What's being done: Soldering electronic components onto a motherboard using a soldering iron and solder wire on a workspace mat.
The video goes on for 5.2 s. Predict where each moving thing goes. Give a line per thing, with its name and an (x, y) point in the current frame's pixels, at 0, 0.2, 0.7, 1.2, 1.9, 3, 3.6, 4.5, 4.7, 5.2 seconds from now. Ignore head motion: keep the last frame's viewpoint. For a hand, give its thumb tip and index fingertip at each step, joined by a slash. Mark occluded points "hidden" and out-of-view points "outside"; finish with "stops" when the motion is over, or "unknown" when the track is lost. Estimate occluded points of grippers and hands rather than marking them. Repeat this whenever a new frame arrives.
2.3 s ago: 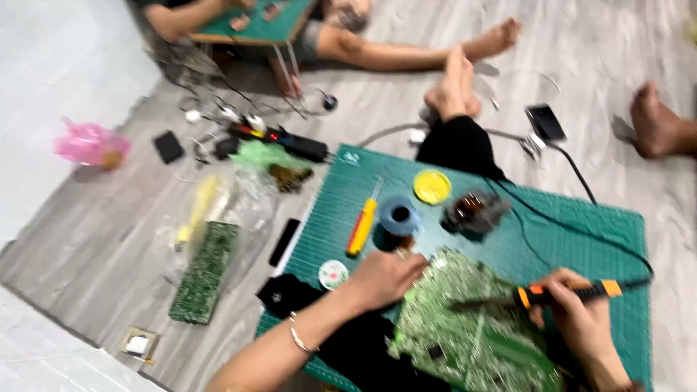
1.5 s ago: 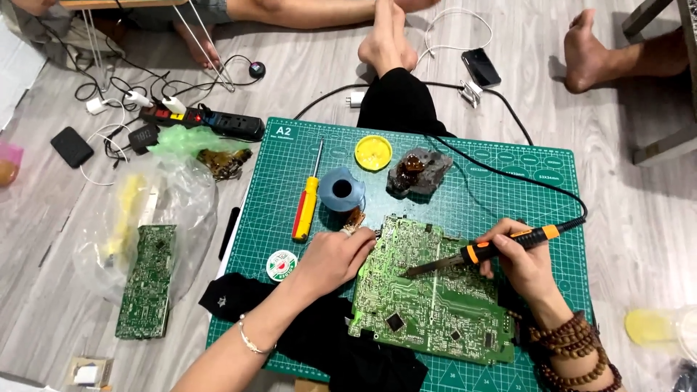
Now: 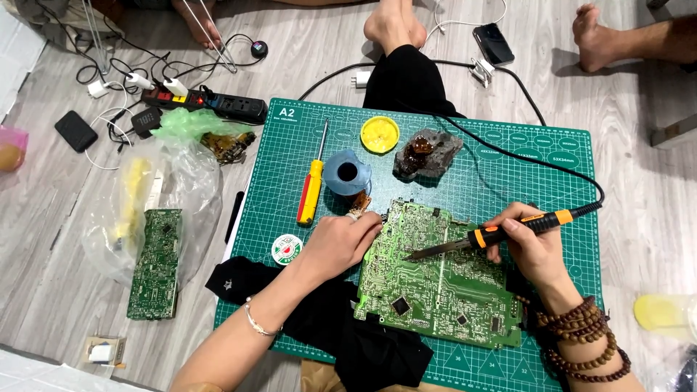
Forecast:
black and orange soldering iron: (486, 236) (484, 236) (485, 236) (485, 240) (486, 229) (486, 231) (489, 228) (506, 223) stops
left hand: (376, 226)/(378, 224) (376, 226)/(378, 224) (376, 226)/(377, 224) (376, 228)/(379, 226) (376, 230)/(373, 227) (370, 232)/(369, 227) (371, 237)/(371, 231) (373, 239)/(372, 231) (373, 236)/(370, 230) (364, 237)/(368, 227)
right hand: (506, 220)/(488, 226) (504, 220)/(487, 225) (506, 219)/(489, 224) (505, 218)/(488, 227) (506, 215)/(494, 221) (507, 214)/(492, 222) (509, 212)/(494, 218) (530, 209)/(513, 216) stops

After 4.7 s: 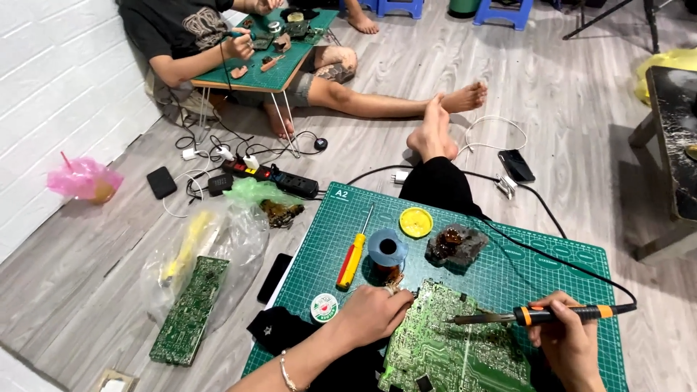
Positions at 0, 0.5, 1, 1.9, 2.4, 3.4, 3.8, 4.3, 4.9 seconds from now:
black and orange soldering iron: (530, 316) (529, 315) (536, 310) (540, 292) (531, 294) (547, 267) (541, 268) (538, 272) (532, 275)
right hand: (554, 304)/(537, 308) (554, 301)/(537, 307) (563, 299)/(542, 303) (566, 297)/(557, 299) (557, 295)/(546, 297) (577, 272)/(558, 271) (564, 271)/(543, 273) (562, 273)/(533, 277) (557, 280)/(529, 281)

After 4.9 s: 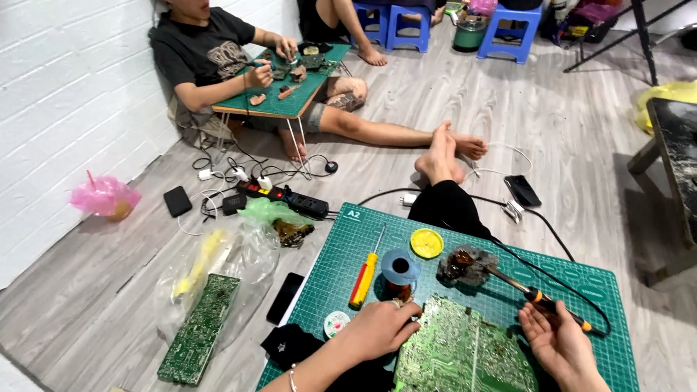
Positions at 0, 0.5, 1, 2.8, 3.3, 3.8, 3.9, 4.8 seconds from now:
right hand: (564, 303)/(537, 304) (562, 316)/(545, 309) (610, 363)/(606, 354) unknown

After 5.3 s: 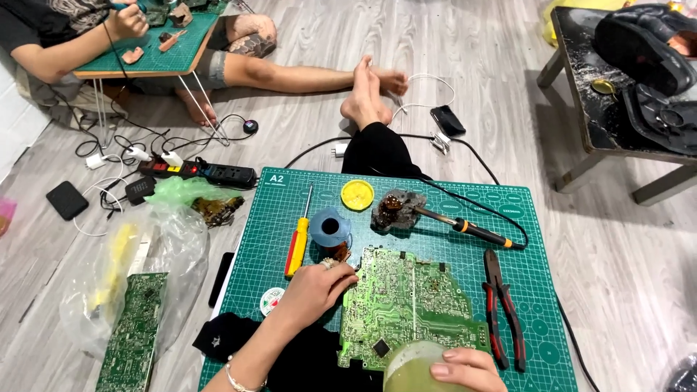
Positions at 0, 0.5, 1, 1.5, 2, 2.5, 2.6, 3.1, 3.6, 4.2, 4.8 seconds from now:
clear plastic drink cup with straw: (418, 370) (419, 384) (417, 384) (412, 380) (400, 368) (395, 357) (397, 360) (441, 359) (487, 359) outside (669, 354)
right hand: (440, 391)/(441, 374) outside outside/(430, 389) outside/(429, 391) (423, 379)/(416, 373) (409, 366)/(413, 363) (414, 368)/(414, 365) (450, 374)/(449, 371) outside/(511, 358) (652, 291)/outside (621, 340)/(690, 387)

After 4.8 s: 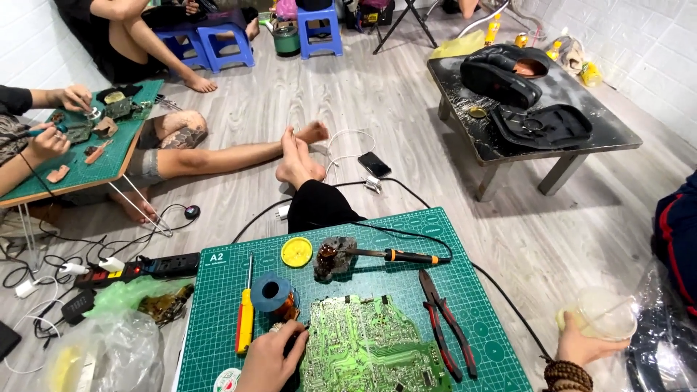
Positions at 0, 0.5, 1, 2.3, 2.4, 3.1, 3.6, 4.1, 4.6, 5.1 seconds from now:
clear plastic drink cup with straw: (599, 317) (584, 313) (589, 314) stops
left hand: (303, 339)/(302, 336) (304, 333)/(300, 333) (297, 333)/(303, 320) (303, 336)/(305, 328) (303, 337)/(305, 330) (298, 327)/(298, 325) (303, 334)/(305, 331) stops
right hand: (566, 316)/(629, 341) (564, 316)/(604, 317) (540, 302)/(531, 284) (361, 344)/(353, 328) stops

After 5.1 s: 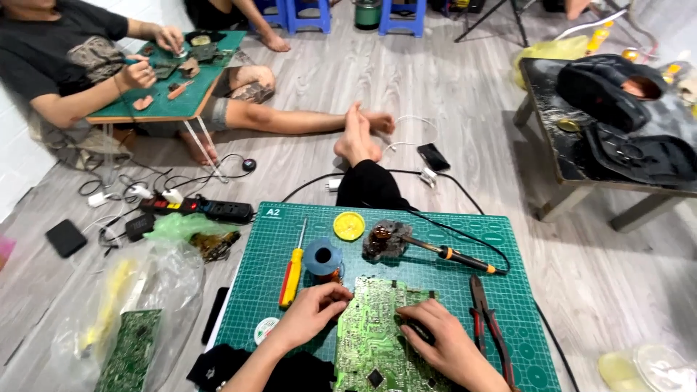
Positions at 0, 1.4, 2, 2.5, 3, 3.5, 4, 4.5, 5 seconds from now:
left hand: (344, 305)/(350, 302) (345, 305)/(349, 293) (344, 310)/(350, 298) (347, 304)/(349, 301) (346, 309)/(348, 300) (336, 314)/(337, 302) (333, 317)/(333, 301) (332, 319)/(334, 303) (340, 312)/(331, 308)

